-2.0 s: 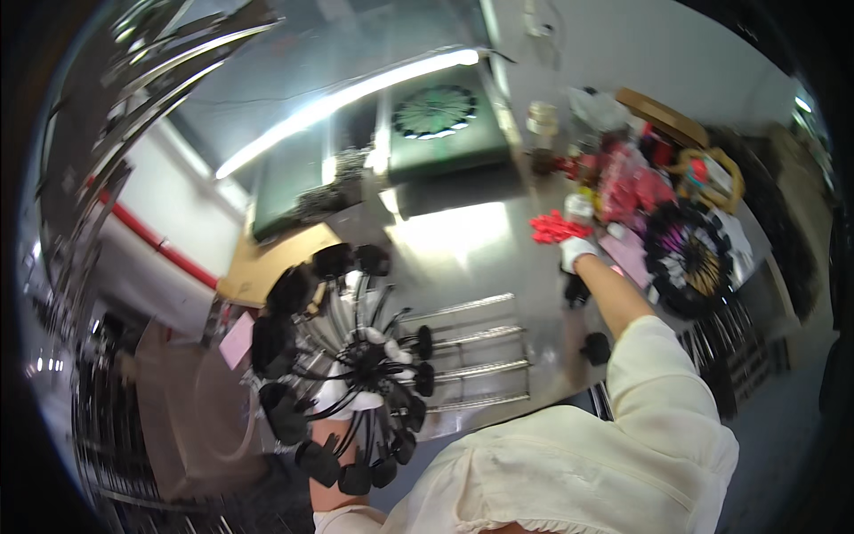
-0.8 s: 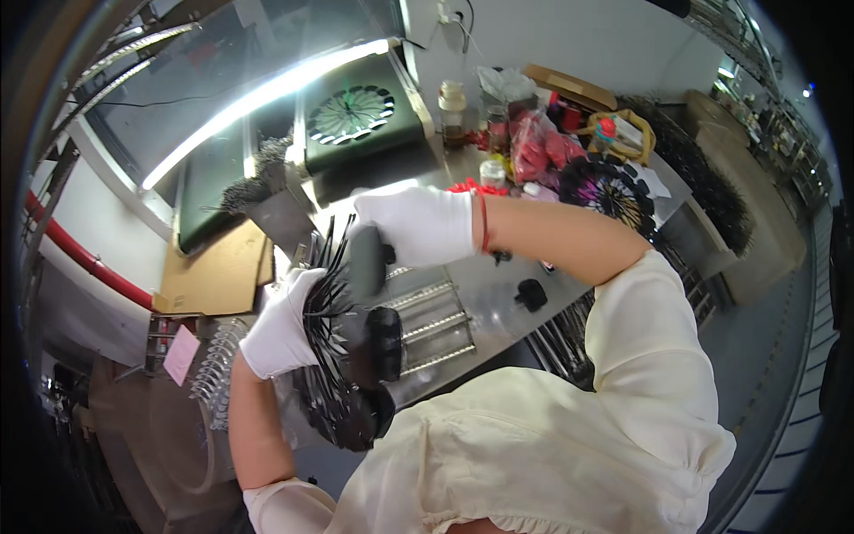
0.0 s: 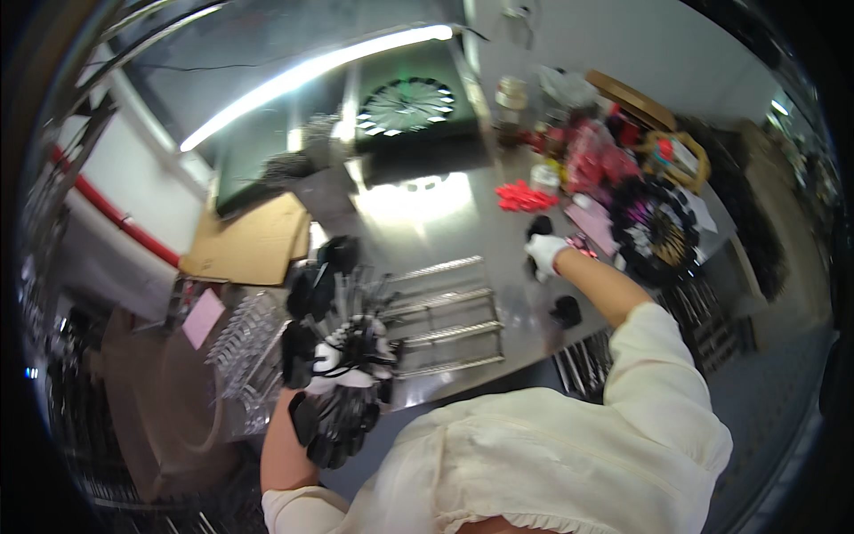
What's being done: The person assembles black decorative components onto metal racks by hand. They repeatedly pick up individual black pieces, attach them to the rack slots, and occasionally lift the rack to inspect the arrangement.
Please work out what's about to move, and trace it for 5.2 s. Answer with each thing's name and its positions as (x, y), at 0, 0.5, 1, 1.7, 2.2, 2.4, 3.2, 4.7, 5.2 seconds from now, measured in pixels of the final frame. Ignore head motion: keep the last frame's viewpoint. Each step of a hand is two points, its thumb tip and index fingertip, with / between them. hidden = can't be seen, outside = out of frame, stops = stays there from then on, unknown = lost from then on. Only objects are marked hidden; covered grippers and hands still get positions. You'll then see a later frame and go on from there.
black radial plastic sprue: (352, 347) (368, 331) (354, 348) (316, 273) (347, 296) (378, 296) (369, 279) (468, 287) (496, 301)
left hand: (350, 327)/(375, 334) (387, 357)/(399, 315) (366, 379)/(397, 336) (327, 292)/(333, 253) (347, 334)/(364, 272) (379, 316)/(406, 283) (374, 277)/(377, 248) (474, 292)/(483, 217) (482, 305)/(531, 263)
right hand: (544, 277)/(535, 261) (395, 270)/(384, 260) (377, 324)/(322, 297) (555, 323)/(550, 304) (463, 297)/(468, 247) (406, 278)/(428, 251) (424, 324)/(414, 313) (452, 339)/(438, 335) (470, 344)/(451, 329)

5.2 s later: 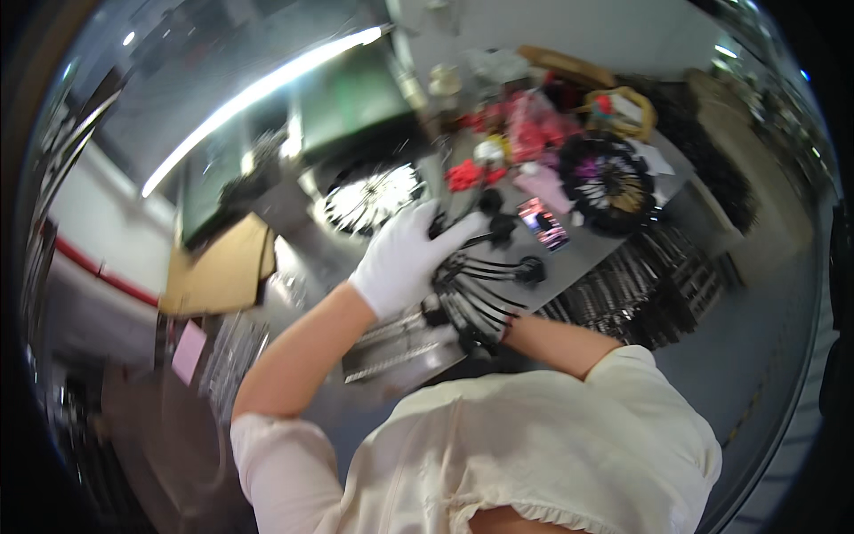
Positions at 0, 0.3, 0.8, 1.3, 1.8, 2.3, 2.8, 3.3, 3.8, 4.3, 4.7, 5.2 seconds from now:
black radial plastic sprue: (447, 267) (414, 240) (345, 158) hidden hidden hidden hidden hidden hidden hidden hidden hidden
stack of black lenses: hidden (470, 338) (529, 334) (531, 296) (391, 376) (383, 369) (363, 332) (335, 284) (339, 284) (367, 271) (344, 271) (367, 266)
left hand: (436, 275)/(472, 223) (420, 246)/(450, 209) (372, 129)/(390, 113) (554, 216)/(543, 250) (415, 393)/(417, 379) (400, 379)/(402, 369) (379, 352)/(387, 342) (355, 337)/(361, 330) (356, 338)/(361, 330) (354, 340)/(360, 332) (394, 331)/(402, 319) (396, 317)/(402, 310)
right hand: (438, 320)/(417, 310) (453, 326)/(432, 323) (508, 314)/(500, 310) (524, 267)/(521, 274) (399, 388)/(389, 374) (396, 381)/(375, 354) (379, 326)/(364, 301) (338, 296)/(330, 280) (359, 293)/(343, 278) (400, 281)/(380, 255) (387, 334)/(355, 298) (397, 265)/(385, 244)

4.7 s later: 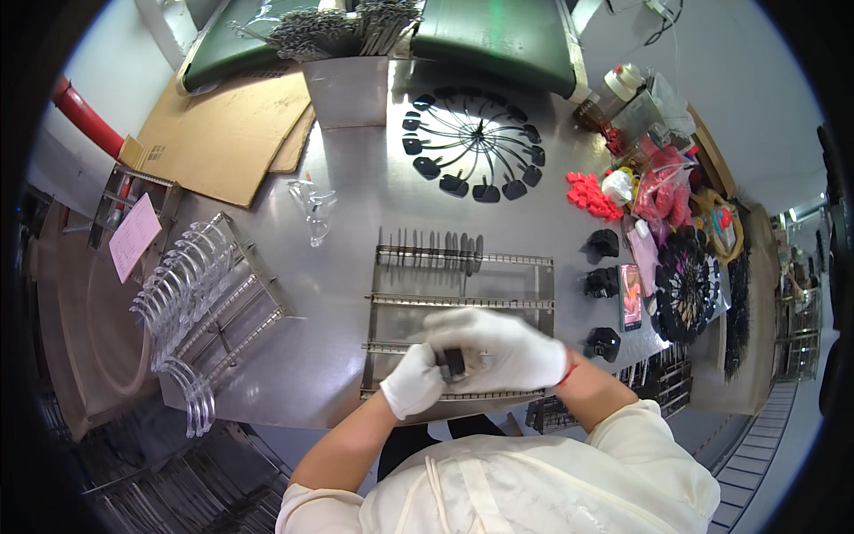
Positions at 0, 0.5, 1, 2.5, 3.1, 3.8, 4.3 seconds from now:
slotted four-rail metal rack: (459, 326) (459, 326) (459, 326) (459, 326) (459, 326) (468, 332) (481, 359)
stack of black lenses: (438, 256) (459, 254) (467, 257) (478, 256) (478, 256) (495, 264) (507, 292)
left hand: (454, 357)/(471, 346) (459, 335)/(463, 321) (454, 337)/(458, 323) (510, 293)/(523, 248) (256, 55)/(221, 63) (41, 201)/(61, 176) (279, 223)/(295, 229)
right hand: (462, 377)/(442, 311) (491, 268)/(493, 235) (501, 280)/(497, 256) (538, 270)/(538, 234) (480, 406)/(483, 380) (477, 416)/(495, 411) (489, 442)/(508, 437)

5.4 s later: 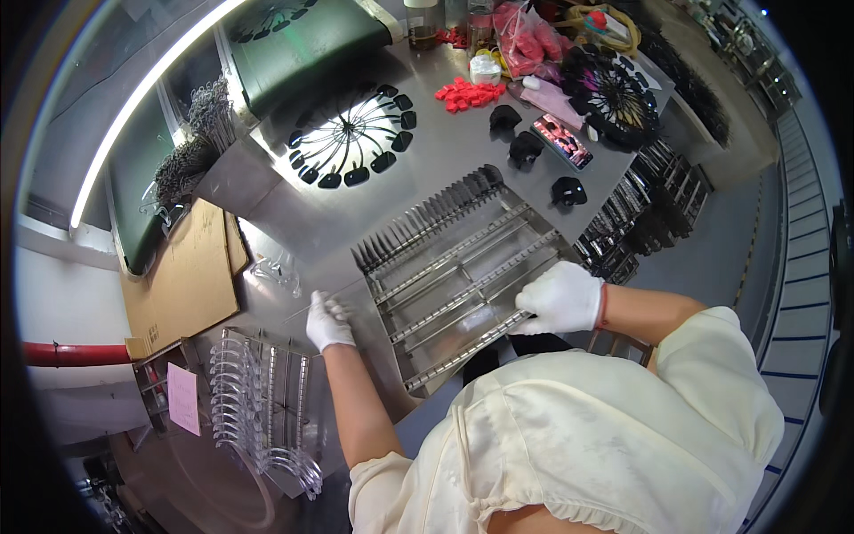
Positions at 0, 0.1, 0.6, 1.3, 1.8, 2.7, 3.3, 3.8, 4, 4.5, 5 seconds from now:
slotted four-rail metal rack: (460, 278) (455, 269) (437, 271) (443, 265) stops
stack of black lenses: (430, 216) (426, 210) (403, 215) stops
stack of black lenses: (526, 148) (526, 148) (526, 148) (517, 159) (511, 165) (504, 309) (477, 332) (472, 329) (474, 328) (453, 320) (385, 278)
thin metal rod: (363, 278) (415, 226) (395, 231) hidden hidden hidden hidden hidden hidden hidden hidden
left hand: (319, 284)/(330, 294) (340, 269)/(348, 282) (320, 283)/(332, 286) (343, 296)/(331, 281) (336, 306)/(321, 298) (520, 320)/(503, 286) (525, 336)/(501, 308) (503, 326)/(515, 318) (500, 326)/(511, 320) (466, 330)/(473, 312) (403, 336)/(402, 321)
right hand: (517, 332)/(538, 309) (508, 329)/(527, 308) (498, 328)/(511, 309) (493, 165)/(476, 149) (500, 159)/(501, 158) (528, 333)/(479, 297) (473, 340)/(444, 327) (475, 345)/(450, 345) (476, 341)/(444, 336) (472, 337)/(428, 305) (391, 295)/(365, 275)

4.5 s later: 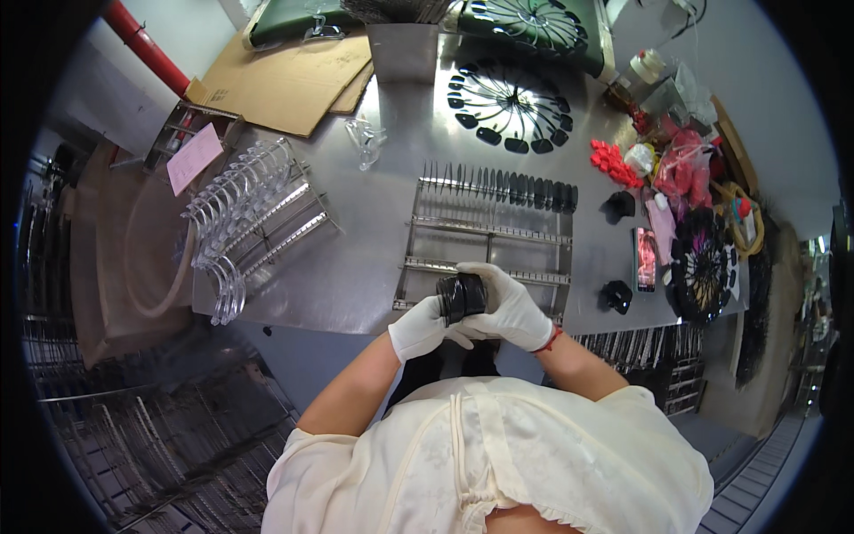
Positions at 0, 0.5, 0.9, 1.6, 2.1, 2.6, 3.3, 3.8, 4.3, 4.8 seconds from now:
stack of black lenses: (462, 296) (441, 220) (441, 220) (441, 229) (475, 226) (497, 228) (494, 234) (461, 227) (461, 227) (488, 230)
left hand: (464, 313)/(480, 306) (415, 272)/(423, 262) (421, 281)/(426, 265) (418, 276)/(428, 265) (419, 280)/(427, 265) (458, 261)/(473, 229) (427, 243)/(434, 210) (438, 280)/(452, 267) (514, 306)/(520, 296) (500, 292)/(504, 282)
right hand: (466, 321)/(459, 267) (434, 236)/(432, 203) (439, 238)/(430, 217) (441, 242)/(431, 221) (494, 253)/(486, 221) (512, 251)/(510, 212) (486, 253)/(494, 210) (470, 265)/(474, 197) (541, 267)/(540, 226) (518, 253)/(513, 232)

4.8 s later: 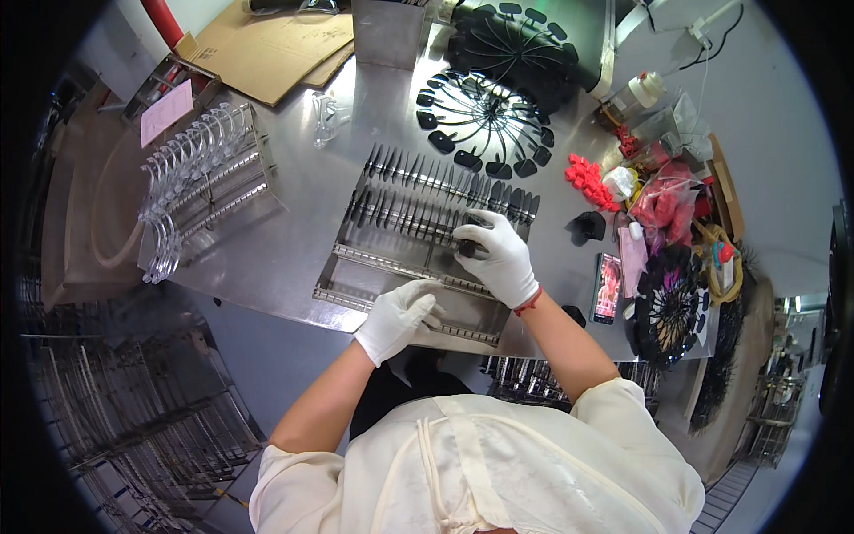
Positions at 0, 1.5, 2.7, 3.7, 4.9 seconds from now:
slotted four-rail metal rack: (430, 251) (430, 251) (441, 258) (461, 297) (461, 292)
stack of black lenses: (454, 183) (454, 183) (466, 191) (464, 219) (460, 212)
stack of black lenses: (434, 227) (436, 225) (455, 225) (467, 257) (467, 250)
thin metal rod: hidden hidden hidden (319, 247) (328, 270)
left hand: (433, 296)/(441, 286) (499, 283)/(526, 251) outside (242, 206)/(256, 214) (246, 256)/(260, 263)
right hand: (461, 256)/(458, 233) (552, 267)/(565, 240) (435, 343)/(466, 350) (490, 376)/(520, 370) (504, 367)/(535, 356)

